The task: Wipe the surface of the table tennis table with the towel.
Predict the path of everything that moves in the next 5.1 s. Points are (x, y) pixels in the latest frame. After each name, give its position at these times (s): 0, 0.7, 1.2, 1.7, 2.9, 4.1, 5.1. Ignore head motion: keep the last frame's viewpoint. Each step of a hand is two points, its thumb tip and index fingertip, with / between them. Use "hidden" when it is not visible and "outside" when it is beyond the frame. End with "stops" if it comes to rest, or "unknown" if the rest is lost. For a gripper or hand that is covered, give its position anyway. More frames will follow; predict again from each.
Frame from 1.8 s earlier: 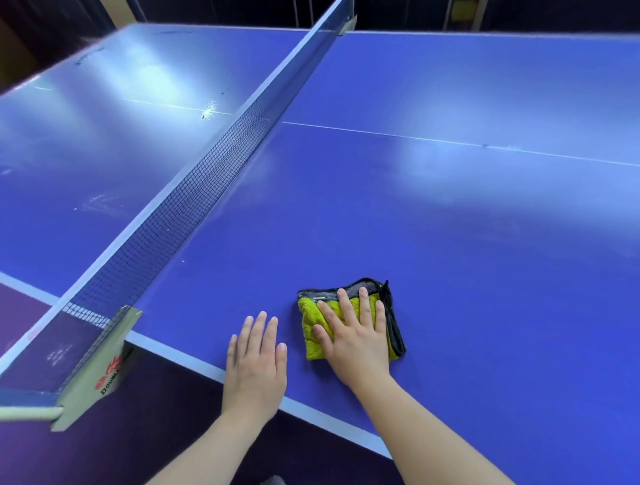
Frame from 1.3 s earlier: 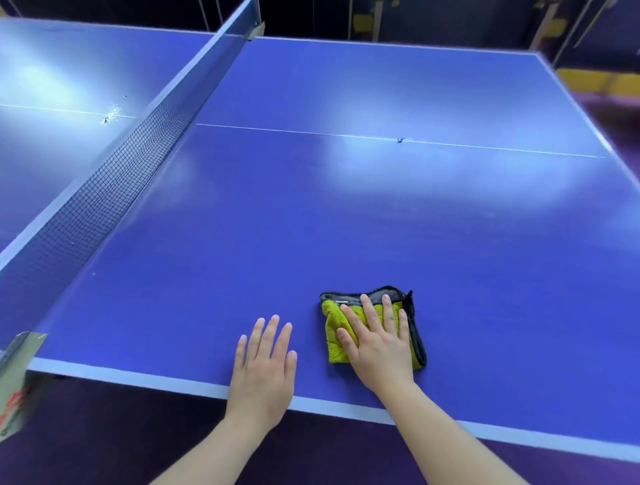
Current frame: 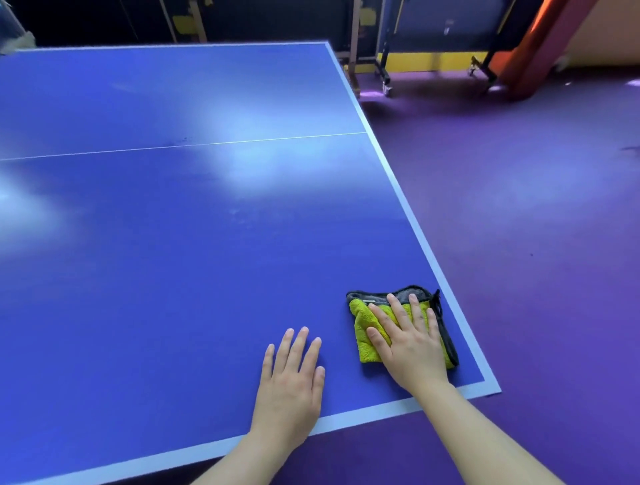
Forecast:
yellow-green towel with gray trim: (402, 328) (439, 297) (464, 362) (319, 399) outside outside outside
left hand: (316, 371)/(313, 348) (354, 380)/(351, 355) (359, 395)/(353, 375) (215, 425)/(225, 395) outside outside outside
right hand: (372, 327)/(376, 307) (414, 287)/(420, 270) (434, 351)/(437, 334) (283, 394)/(300, 369) outside outside outside

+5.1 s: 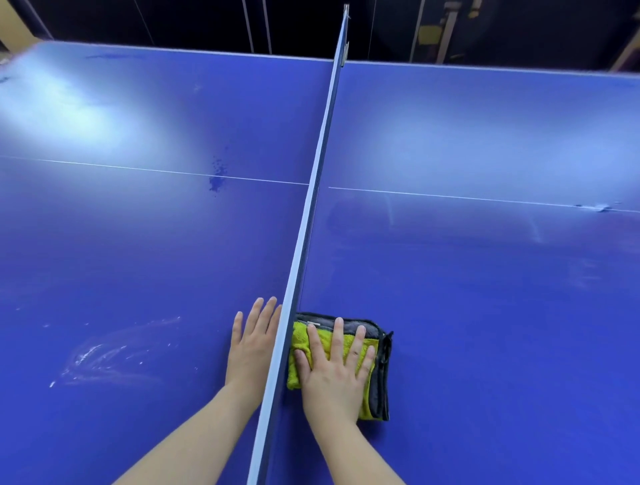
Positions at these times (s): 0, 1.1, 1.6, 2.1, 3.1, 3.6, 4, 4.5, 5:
yellow-green towel with gray trim: (338, 365) (351, 221) (355, 208) (367, 227) outside outside outside (449, 374) (433, 288)
left hand: (273, 351)/(275, 312) (288, 279)/(285, 262) (288, 289)/(285, 262) (286, 279)/(285, 258) outside/(313, 427) outside/(318, 475) outside/(344, 443) (388, 360)/(375, 338) (406, 305)/(392, 289)
right hand: (299, 350)/(312, 329) (321, 208)/(331, 196) (330, 197)/(338, 188) (342, 219)/(349, 206) outside/(331, 478) outside outside (418, 357)/(423, 329) (408, 276)/(408, 261)

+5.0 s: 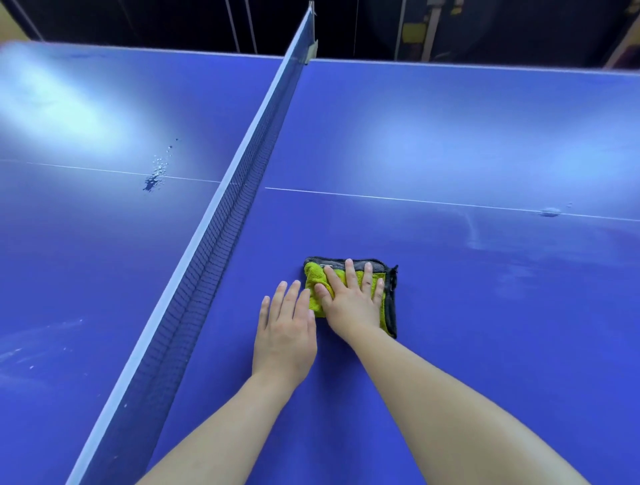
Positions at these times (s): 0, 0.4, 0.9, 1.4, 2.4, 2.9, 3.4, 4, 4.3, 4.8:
yellow-green towel with gray trim: (350, 295) (348, 297) (352, 229) (367, 210) (410, 350) outside outside outside (498, 460) (490, 356)
left hand: (306, 314)/(301, 296) (375, 311)/(364, 290) (372, 231)/(369, 210) (394, 213)/(389, 195) (443, 357)/(431, 324) outside outside outside (547, 483)/(527, 430) (532, 366)/(508, 328)
right hand: (320, 282)/(329, 266) (432, 279)/(435, 264) (444, 274)/(450, 260) (443, 275)/(451, 262) (509, 347)/(500, 321) outside/(535, 451) outside outside/(606, 442) (607, 416)/(593, 380) (599, 324)/(580, 299)

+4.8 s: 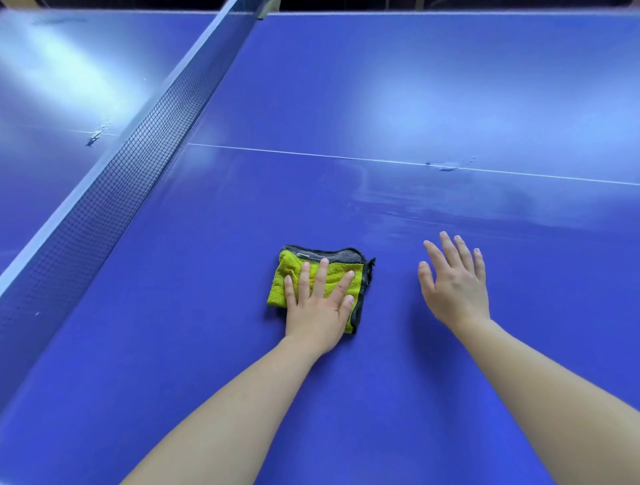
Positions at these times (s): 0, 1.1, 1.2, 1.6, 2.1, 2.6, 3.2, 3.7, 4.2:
yellow-green towel with gray trim: (320, 287) (343, 173) (347, 173) (393, 180) (390, 234) (381, 334) outside outside (446, 427)
left hand: (349, 295)/(348, 266) (368, 177)/(368, 161) (372, 176)/(373, 160) (421, 186)/(421, 167) (419, 246)/(418, 224) (416, 357)/(411, 325) outside outside (494, 467)/(487, 421)
right hand: (427, 265)/(430, 245) (457, 237)/(463, 226) (456, 237)/(463, 226) (456, 236)/(462, 225) (468, 237)/(471, 224) (476, 310)/(470, 283) (495, 468)/(491, 428) (522, 458)/(520, 423) (581, 393)/(567, 359)

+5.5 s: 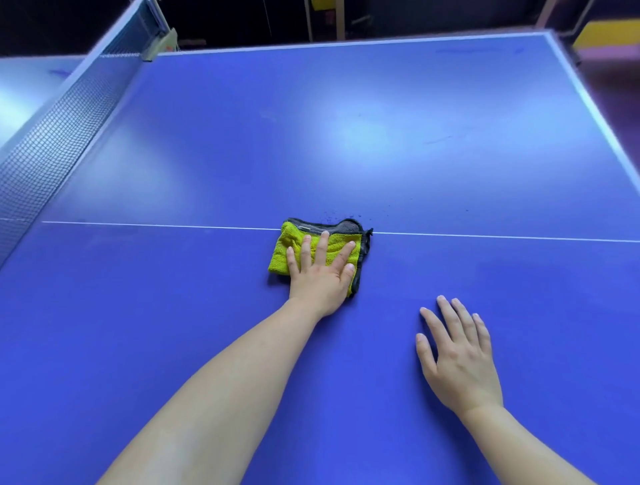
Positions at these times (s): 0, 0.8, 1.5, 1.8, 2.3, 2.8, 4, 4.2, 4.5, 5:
yellow-green towel with gray trim: (320, 255) (369, 257) (368, 407) outside outside outside (462, 468) (457, 408) (441, 318) (428, 256)
left hand: (349, 262)/(349, 237) (400, 270)/(399, 244) (408, 437)/(401, 394) outside outside outside outside/(501, 439) (500, 423)/(493, 381) (479, 329)/(474, 296) (462, 265)/(459, 240)
right hand: (425, 337)/(429, 314) (429, 332)/(430, 311) (482, 390)/(469, 355) (509, 480)/(502, 471) outside outside (628, 438)/(604, 405) (623, 380)/(602, 353) (606, 349)/(594, 326) (605, 344)/(596, 323)

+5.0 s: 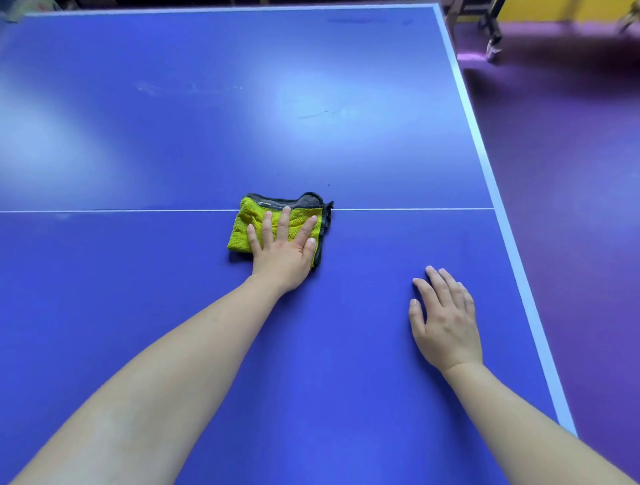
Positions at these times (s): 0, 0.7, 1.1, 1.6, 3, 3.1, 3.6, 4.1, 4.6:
yellow-green towel with gray trim: (280, 230) (331, 238) (348, 354) outside outside outside (432, 430) (396, 279) (380, 224)
left hand: (310, 237)/(312, 213) (362, 250)/(362, 225) (387, 373)/(379, 332) outside outside outside (477, 440)/(468, 396) (433, 286)/(428, 258) (416, 232)/(411, 208)
right hand: (420, 300)/(422, 283) (418, 296)/(421, 282) (434, 304)/(433, 282) (483, 479)/(471, 434) outside outside (556, 412)/(542, 379) (516, 314)/(508, 294) (507, 304)/(502, 287)

